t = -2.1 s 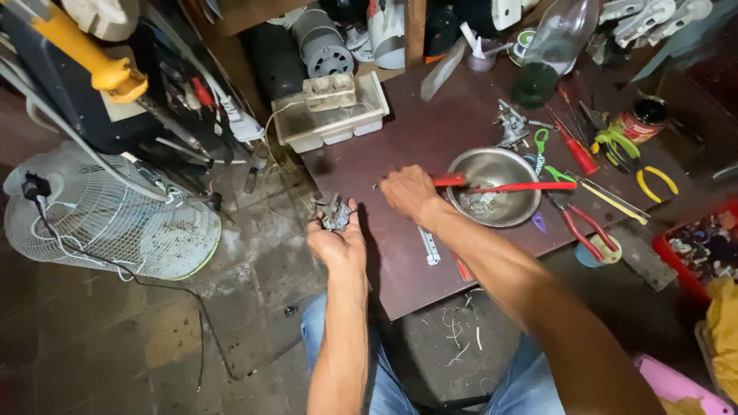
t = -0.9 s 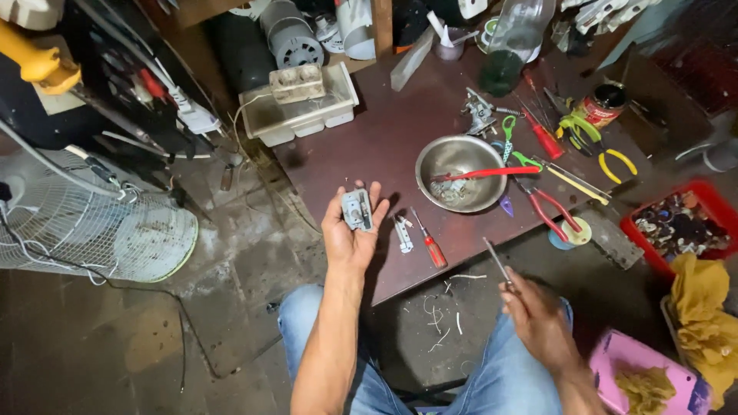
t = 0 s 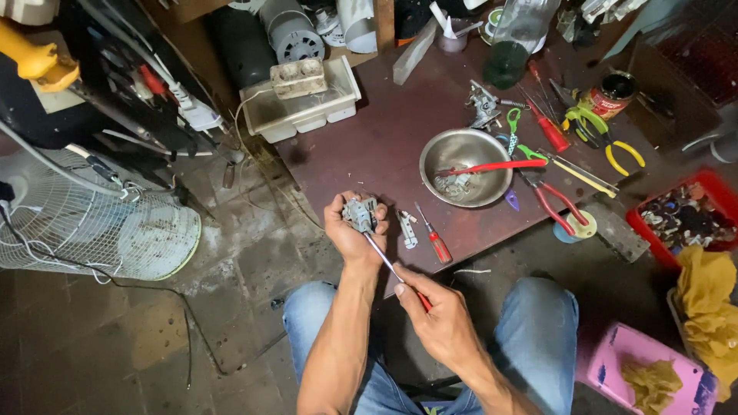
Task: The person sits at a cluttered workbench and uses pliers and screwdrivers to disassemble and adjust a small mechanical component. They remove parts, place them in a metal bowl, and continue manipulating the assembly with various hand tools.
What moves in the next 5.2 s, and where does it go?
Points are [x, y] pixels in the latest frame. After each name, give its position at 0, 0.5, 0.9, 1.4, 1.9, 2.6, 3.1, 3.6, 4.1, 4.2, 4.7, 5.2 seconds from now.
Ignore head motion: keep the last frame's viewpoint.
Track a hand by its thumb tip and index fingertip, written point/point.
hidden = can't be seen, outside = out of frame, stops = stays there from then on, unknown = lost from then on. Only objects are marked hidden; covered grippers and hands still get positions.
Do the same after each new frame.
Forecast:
small gray metal mechanical assembly: [360, 214] [361, 219] [363, 219] [353, 214] [357, 211] [365, 213] [368, 216] [375, 210] [377, 204] [381, 207] [382, 206] [390, 207]
large red-handled screwdriver: [401, 278] [404, 288] [389, 274] [387, 264] [414, 250] [423, 252] [413, 250] [426, 244] [429, 230] [430, 227] [430, 225] [458, 212]
left hand: [340, 198]/[354, 203] [342, 199]/[359, 210] [343, 203]/[353, 208] [332, 202]/[341, 206] [340, 203]/[346, 205] [346, 205]/[357, 206] [346, 204]/[359, 210] [351, 200]/[367, 207] [352, 196]/[368, 202] [357, 197]/[371, 203] stops
right hand: [401, 289]/[396, 267] [411, 278]/[386, 281] [395, 279]/[382, 264] [390, 273]/[383, 260] [421, 268]/[414, 251] [425, 267]/[424, 238] [437, 265]/[416, 251] [442, 256]/[427, 240] [434, 240]/[441, 238] [434, 236]/[442, 237] [439, 231]/[443, 233] [425, 220]/[430, 221]

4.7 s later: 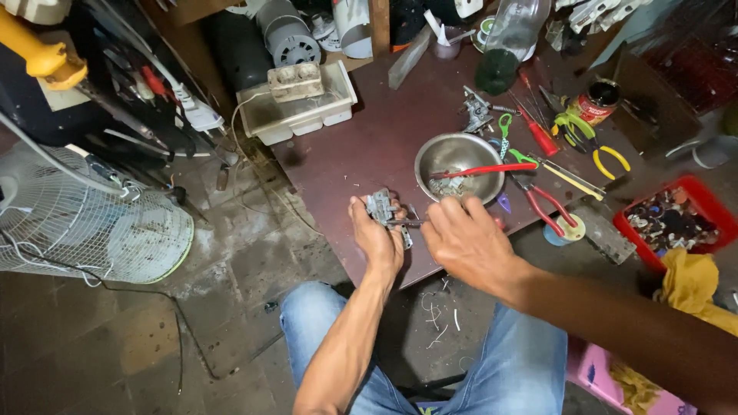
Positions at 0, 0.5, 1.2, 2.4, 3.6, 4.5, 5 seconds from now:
large red-handled screwdriver: [427, 224] [454, 212] [455, 202] [456, 193] [430, 220] [412, 234] [425, 246]
left hand: [353, 197]/[369, 201] [358, 200]/[373, 205] [358, 203]/[371, 208] [359, 204]/[373, 212] [346, 201]/[362, 204] [354, 206]/[369, 199] [381, 196]/[365, 200]
right hand: [436, 230]/[439, 232] [422, 220]/[426, 221] [410, 220]/[411, 217] [411, 219]/[410, 213] [410, 223]/[418, 212] [393, 213]/[398, 202] [391, 213]/[386, 211]

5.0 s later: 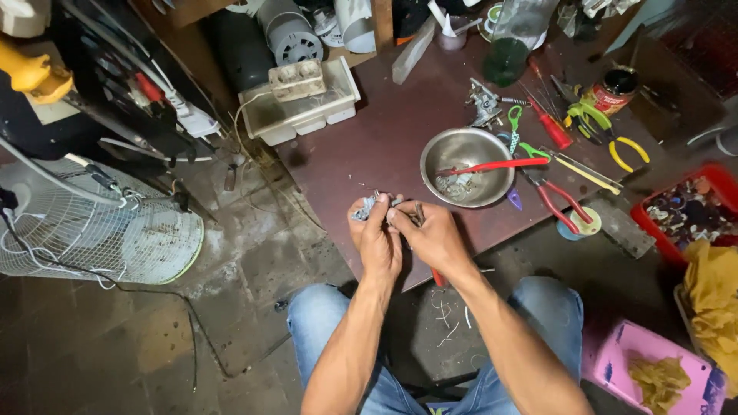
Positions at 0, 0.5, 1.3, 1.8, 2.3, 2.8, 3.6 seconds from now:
small gray metal mechanical assembly: [375, 209] [377, 209] [385, 203] [391, 202] [394, 201] [388, 212] [377, 206]
large red-handled screwdriver: [429, 248] [439, 243] [440, 230] [441, 223] [447, 241] [446, 236] [436, 246]
left hand: [383, 197]/[367, 201] [381, 194]/[369, 202] [346, 186]/[365, 196] [352, 188]/[371, 184] [386, 194]/[377, 200] [392, 197]/[373, 209] [387, 199]/[364, 201]
right hand: [393, 214]/[389, 213] [400, 205]/[400, 207] [401, 211]/[413, 202] [423, 187]/[429, 176] [413, 218]/[422, 213] [400, 220]/[409, 223] [404, 212]/[401, 211]

